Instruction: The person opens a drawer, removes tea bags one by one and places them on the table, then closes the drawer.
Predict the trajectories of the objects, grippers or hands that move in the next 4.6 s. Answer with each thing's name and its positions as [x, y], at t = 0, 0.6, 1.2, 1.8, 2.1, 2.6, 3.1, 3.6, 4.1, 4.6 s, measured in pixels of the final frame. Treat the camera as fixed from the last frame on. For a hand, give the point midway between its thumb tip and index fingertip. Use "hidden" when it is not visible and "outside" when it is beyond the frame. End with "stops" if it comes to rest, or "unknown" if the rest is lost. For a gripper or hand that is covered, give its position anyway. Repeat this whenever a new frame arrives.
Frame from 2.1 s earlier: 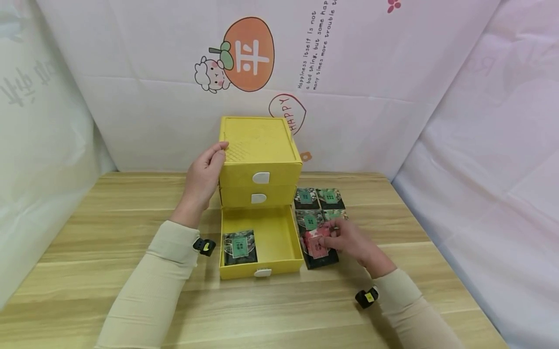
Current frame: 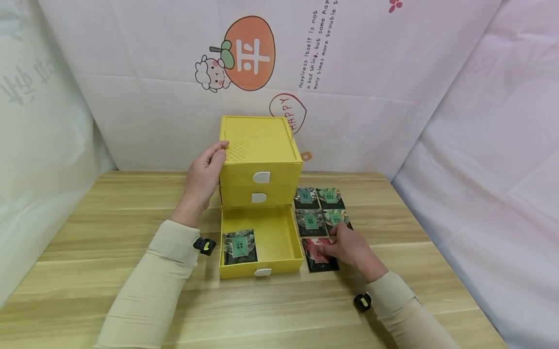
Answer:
right hand: [333, 243] [333, 242] [332, 230] [313, 219] [298, 217] [279, 221] [265, 229] [259, 237] [256, 237] [253, 238]

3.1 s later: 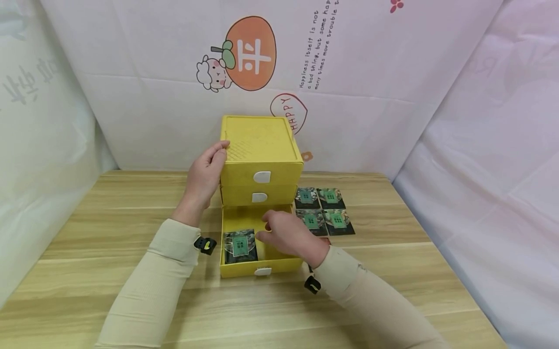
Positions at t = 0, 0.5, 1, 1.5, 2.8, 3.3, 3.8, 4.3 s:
green and black tea bag: [240, 246] [240, 246] [241, 246] [240, 247] [239, 246] [240, 242] [244, 238] [252, 225]
right hand: [265, 229] [260, 236] [257, 237] [254, 237] [253, 249] [257, 244] [262, 237] [270, 226]

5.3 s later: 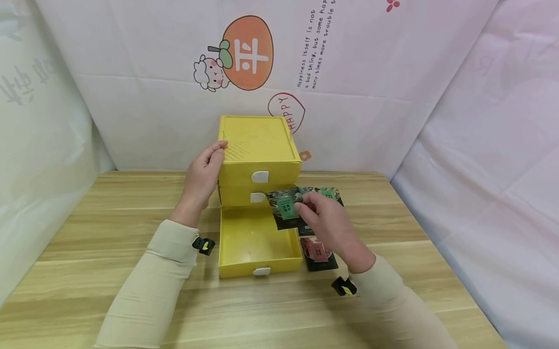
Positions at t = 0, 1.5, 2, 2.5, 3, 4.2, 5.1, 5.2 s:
green and black tea bag: [288, 208] [346, 230] [350, 246] [349, 250] stops
right hand: [303, 209] [366, 231] [369, 245] [367, 250] [366, 251] [364, 250] [345, 230] [341, 230]

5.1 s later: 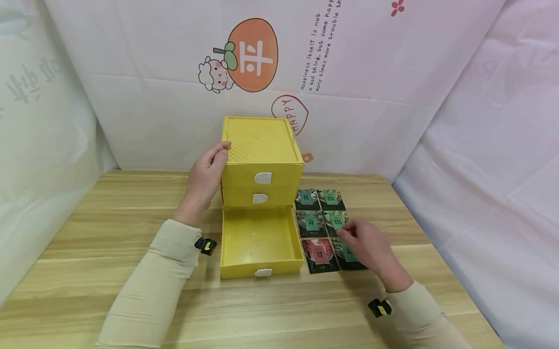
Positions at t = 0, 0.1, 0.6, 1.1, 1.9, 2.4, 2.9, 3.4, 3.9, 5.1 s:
yellow drawer with white handle: [261, 246] [261, 246] [261, 246] [261, 246] [261, 246] [261, 246] [261, 245] [262, 243] [262, 241] [260, 234]
right hand: [347, 233] [343, 233] [320, 233] [302, 238] [265, 260] [256, 272] [260, 269] [267, 270] [272, 268] [269, 260]

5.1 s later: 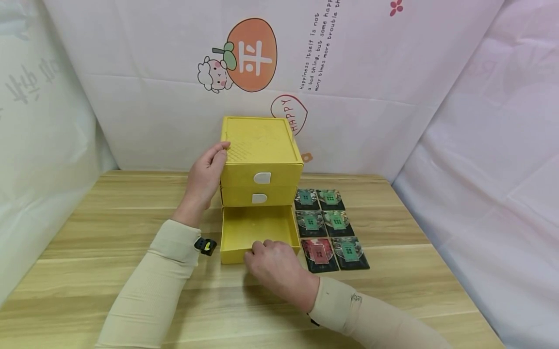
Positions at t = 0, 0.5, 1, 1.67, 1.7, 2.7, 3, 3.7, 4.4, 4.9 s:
yellow drawer with white handle: [259, 234] [259, 232] [259, 229] [258, 227] [258, 227] [258, 222] [257, 220] [257, 218] stops
right hand: [268, 259] [267, 256] [263, 251] [264, 247] [263, 247] [262, 236] [261, 233] [260, 227] [262, 222] [261, 219]

